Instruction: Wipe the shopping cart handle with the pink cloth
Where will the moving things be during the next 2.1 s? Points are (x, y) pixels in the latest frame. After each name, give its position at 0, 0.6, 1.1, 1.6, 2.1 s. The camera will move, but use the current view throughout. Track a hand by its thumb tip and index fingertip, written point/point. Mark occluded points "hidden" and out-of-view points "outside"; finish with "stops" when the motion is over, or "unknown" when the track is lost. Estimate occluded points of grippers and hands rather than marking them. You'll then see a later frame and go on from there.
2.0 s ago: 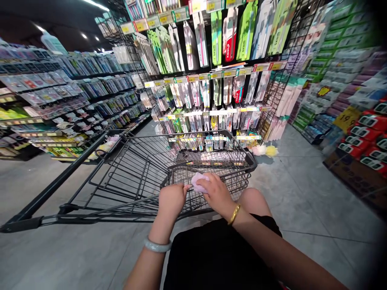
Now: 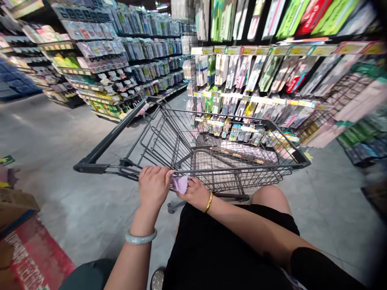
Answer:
pink cloth: (180, 184) (214, 182) (239, 185) (256, 179) (263, 179)
black wire shopping cart: (190, 151) (200, 151) (204, 148) (208, 148) (215, 147)
left hand: (173, 171)/(168, 177) (218, 168)/(215, 168) (218, 165)/(211, 171) (270, 164)/(257, 163) (268, 162)/(251, 164)
right hand: (183, 195)/(179, 195) (208, 191)/(205, 188) (241, 191)/(237, 190) (263, 187)/(252, 181) (270, 187)/(261, 180)

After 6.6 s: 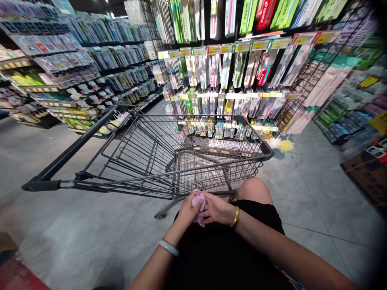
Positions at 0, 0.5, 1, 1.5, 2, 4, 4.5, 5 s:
pink cloth: (199, 204) (199, 190) (197, 193) (194, 195) (186, 194) (142, 198) (138, 197) (138, 172)
left hand: (202, 201)/(200, 193) (196, 185)/(195, 183) unknown
right hand: (202, 192)/(196, 201) (195, 161)/(200, 161) (195, 160)/(204, 167) (194, 161)/(203, 168) stops

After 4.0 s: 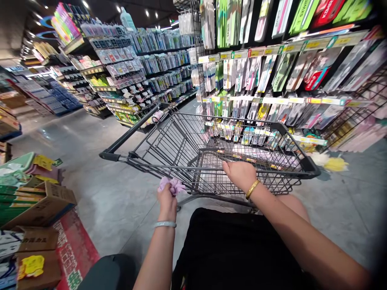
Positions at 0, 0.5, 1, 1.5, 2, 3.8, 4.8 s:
pink cloth: (172, 186) (169, 185) (175, 162) (180, 165) (190, 166) (229, 172) (255, 175)
left hand: (168, 182)/(163, 183) (167, 180)/(161, 179) (175, 168)/(178, 161) (189, 169)/(190, 160) (178, 154)/(169, 143) (227, 149)/(226, 153) (232, 162)/(223, 164)
right hand: (224, 163)/(231, 172) (224, 163)/(230, 172) (224, 163)/(230, 171) (225, 162)/(230, 172) (187, 180)/(186, 151) (241, 176)/(234, 169) (268, 183)/(262, 171)

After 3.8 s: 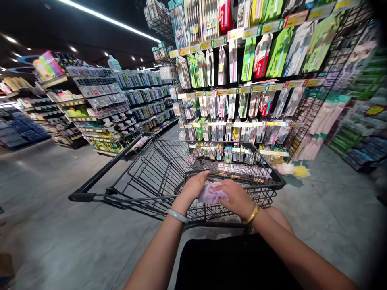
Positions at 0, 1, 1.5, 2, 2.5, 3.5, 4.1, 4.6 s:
pink cloth: (212, 193) (235, 192) (267, 186) (260, 202) (259, 207) (278, 199) (268, 184) (268, 185)
black wire shopping cart: (181, 179) (194, 180) (190, 184) (189, 184) (180, 189) (202, 179) (211, 176) (215, 175)
left hand: (208, 171)/(209, 174) (214, 182)/(207, 186) (205, 185)/(200, 189) (210, 187)/(205, 192) (254, 213)/(237, 213) (279, 235)/(264, 207) (274, 235)/(265, 221) (272, 233)/(265, 222)
right hand: (223, 195)/(216, 189) (247, 198)/(240, 188) (273, 190)/(266, 184) (273, 200)/(267, 198) (262, 204)/(261, 204) (273, 201)/(268, 195) (269, 187)/(266, 184) (267, 187)/(265, 182)

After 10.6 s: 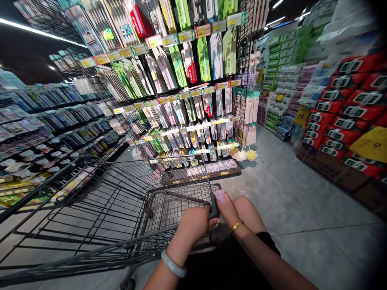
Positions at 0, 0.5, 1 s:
pink cloth: (220, 197) (218, 199) (206, 188)
right hand: (218, 200)/(215, 191) (219, 205)/(214, 196) (207, 188)/(205, 187)

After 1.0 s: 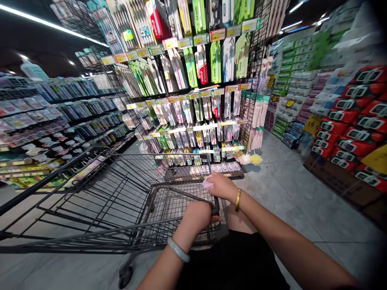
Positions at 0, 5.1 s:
pink cloth: (209, 185) (207, 210)
left hand: (221, 218)/(208, 214) (193, 200)/(189, 200)
right hand: (209, 186)/(208, 184) (206, 207)/(206, 203)

